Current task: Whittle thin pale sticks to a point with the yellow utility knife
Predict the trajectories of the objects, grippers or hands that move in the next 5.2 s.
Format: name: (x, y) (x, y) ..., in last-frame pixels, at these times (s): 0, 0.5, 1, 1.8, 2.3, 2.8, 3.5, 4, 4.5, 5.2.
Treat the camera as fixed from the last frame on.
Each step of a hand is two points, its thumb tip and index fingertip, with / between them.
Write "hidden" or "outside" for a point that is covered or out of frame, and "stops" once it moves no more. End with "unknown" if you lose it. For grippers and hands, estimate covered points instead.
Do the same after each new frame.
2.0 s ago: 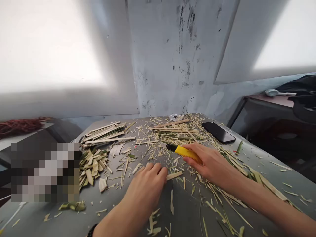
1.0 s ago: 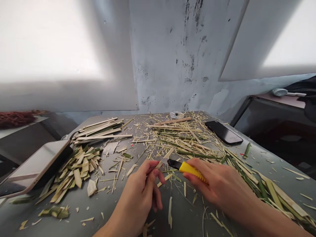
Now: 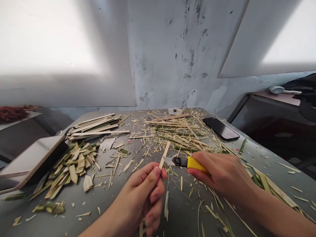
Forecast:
yellow utility knife: (193, 163) (193, 150) (207, 134) (192, 168) (209, 145) (192, 168) (207, 147) (196, 171) (209, 145) (188, 175)
thin pale flat stick: (164, 157) (164, 151) (153, 148) (166, 162) (167, 165) (168, 168) (162, 158) (171, 169) (173, 173) (164, 164)
left hand: (161, 166)/(165, 177) (161, 166)/(160, 181) (152, 160)/(158, 165) (164, 172)/(167, 188) unknown
right hand: (187, 170)/(195, 166) (187, 157)/(199, 153) (196, 142)/(202, 138) (183, 176)/(199, 175) (202, 149)/(216, 155) (184, 175)/(200, 175) (197, 155)/(209, 156) (187, 178)/(197, 174) (204, 152)/(212, 156) (180, 183)/(188, 187)

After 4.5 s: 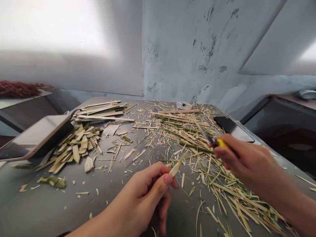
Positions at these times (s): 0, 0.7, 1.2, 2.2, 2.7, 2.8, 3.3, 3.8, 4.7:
yellow utility knife: (221, 144) (192, 172) (223, 129) (250, 120) (197, 171) (198, 170) (200, 163) (250, 128) (198, 175)
thin pale flat stick: (175, 169) (168, 158) (167, 154) (182, 178) (170, 160) (168, 160) (169, 164) (186, 188) (168, 164)
left hand: (174, 170)/(176, 190) (159, 168)/(162, 164) (156, 164)/(162, 173) (186, 191)/(186, 221) (171, 163)/(170, 180) (173, 166)/(170, 176) (171, 167)/(173, 187) (198, 204)/(190, 215) (169, 166)/(169, 171)
right hand: (215, 151)/(222, 157) (183, 181)/(189, 184) (225, 133)/(235, 150) (251, 127)/(257, 146) (188, 179)/(201, 178) (187, 178)/(200, 179) (189, 170)/(207, 172) (239, 129)/(256, 144) (191, 183)/(196, 173)

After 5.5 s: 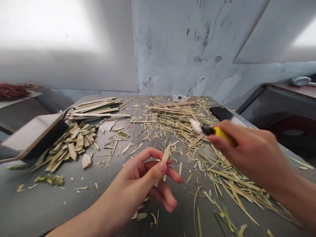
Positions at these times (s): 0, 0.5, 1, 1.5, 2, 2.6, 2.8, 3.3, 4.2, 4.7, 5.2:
yellow utility knife: (219, 134) (190, 157) (201, 143) (225, 123) (191, 158) (198, 158) (193, 161) (215, 135) (204, 146) (246, 115) (194, 154)
thin pale flat stick: (166, 155) (163, 155) (164, 153) (190, 187) (164, 153) (164, 164) (163, 164) (166, 167) (165, 156) (200, 206) (161, 154)
left hand: (175, 164)/(170, 171) (172, 157)/(160, 165) (174, 159)/(165, 164) (191, 184)/(183, 194) (170, 161)/(165, 162) (166, 158)/(168, 170) (166, 158)/(167, 169) (168, 162)/(175, 176) (170, 158)/(167, 170) (206, 212)/(190, 216) (164, 155)/(167, 160)
right hand: (208, 138)/(223, 144) (179, 167)/(199, 167) (193, 150)/(210, 153) (208, 127)/(227, 135) (180, 168)/(199, 167) (187, 166)/(203, 163) (181, 170)/(199, 166) (208, 140)/(222, 146) (194, 152)/(211, 156) (226, 114)/(244, 129) (185, 162)/(199, 161)

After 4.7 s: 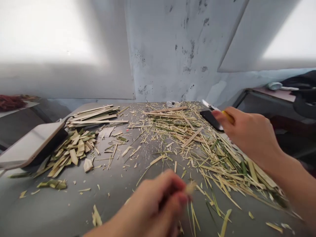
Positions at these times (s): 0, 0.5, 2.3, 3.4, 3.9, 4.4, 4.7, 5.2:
yellow utility knife: (225, 115) (186, 150) (230, 107) (197, 140) (191, 148) (194, 151) (196, 153) (192, 153)
thin pale flat stick: (189, 189) (157, 150) (169, 162) (153, 146) (159, 152) (169, 161) (167, 160) (166, 162)
left hand: (192, 191)/(183, 200) (160, 151)/(162, 155) (177, 171)/(178, 180) (155, 144)/(162, 150) (164, 153)/(159, 154) (180, 169)/(177, 176) (171, 160)/(170, 170) (169, 161)/(167, 175)
right hand: (209, 115)/(226, 127) (178, 157)/(191, 157) (225, 112)/(235, 127) (187, 146)/(202, 149) (182, 158)/(194, 156) unknown

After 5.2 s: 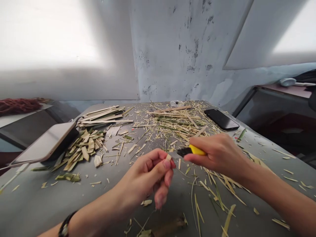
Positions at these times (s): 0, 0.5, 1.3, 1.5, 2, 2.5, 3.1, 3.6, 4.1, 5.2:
yellow utility knife: (194, 150) (204, 106) (191, 134) (185, 134) (187, 134) (188, 133) (190, 130) (186, 135) (185, 136) (183, 140)
thin pale flat stick: (168, 158) (165, 144) (149, 140) (148, 141) (148, 138) (167, 139) (164, 129) (166, 131) stops
left hand: (172, 157)/(170, 170) (168, 147)/(168, 161) (149, 139)/(158, 139) (148, 140)/(157, 140) (151, 140)/(157, 141) (170, 140)/(172, 146) (165, 130)/(168, 136) (167, 132)/(170, 137) (166, 132)/(170, 137) (166, 134)/(168, 137)
right hand: (180, 157)/(199, 156) (200, 105)/(216, 120) (186, 136)/(184, 133) (181, 142)/(180, 136) (181, 144)/(179, 137) (182, 140)/(181, 137) (185, 130)/(186, 140) (184, 131)/(183, 149) (183, 132)/(183, 149) (180, 137)/(187, 154)

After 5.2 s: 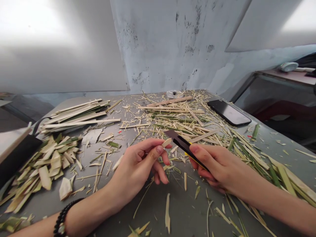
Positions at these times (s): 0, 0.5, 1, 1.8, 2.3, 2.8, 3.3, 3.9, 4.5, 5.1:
yellow utility knife: (191, 150) (190, 150) (192, 151) (193, 149) (193, 149) (193, 150) (195, 152) (197, 152) (194, 151) (191, 157)
left hand: (167, 146)/(169, 148) (168, 147)/(171, 152) (168, 144)/(172, 147) (163, 142)/(165, 154) (161, 142)/(163, 154) (158, 140)/(160, 154) (157, 139)/(160, 153) (158, 140)/(160, 156) (161, 142)/(163, 156) (162, 140)/(164, 153)
right hand: (187, 146)/(197, 169) (186, 147)/(197, 170) (186, 143)/(194, 167) (188, 139)/(193, 163) (186, 139)/(196, 164) (185, 139)/(197, 165) (185, 141)/(198, 164) (187, 142)/(203, 166) (184, 142)/(196, 166) (184, 144)/(193, 170)

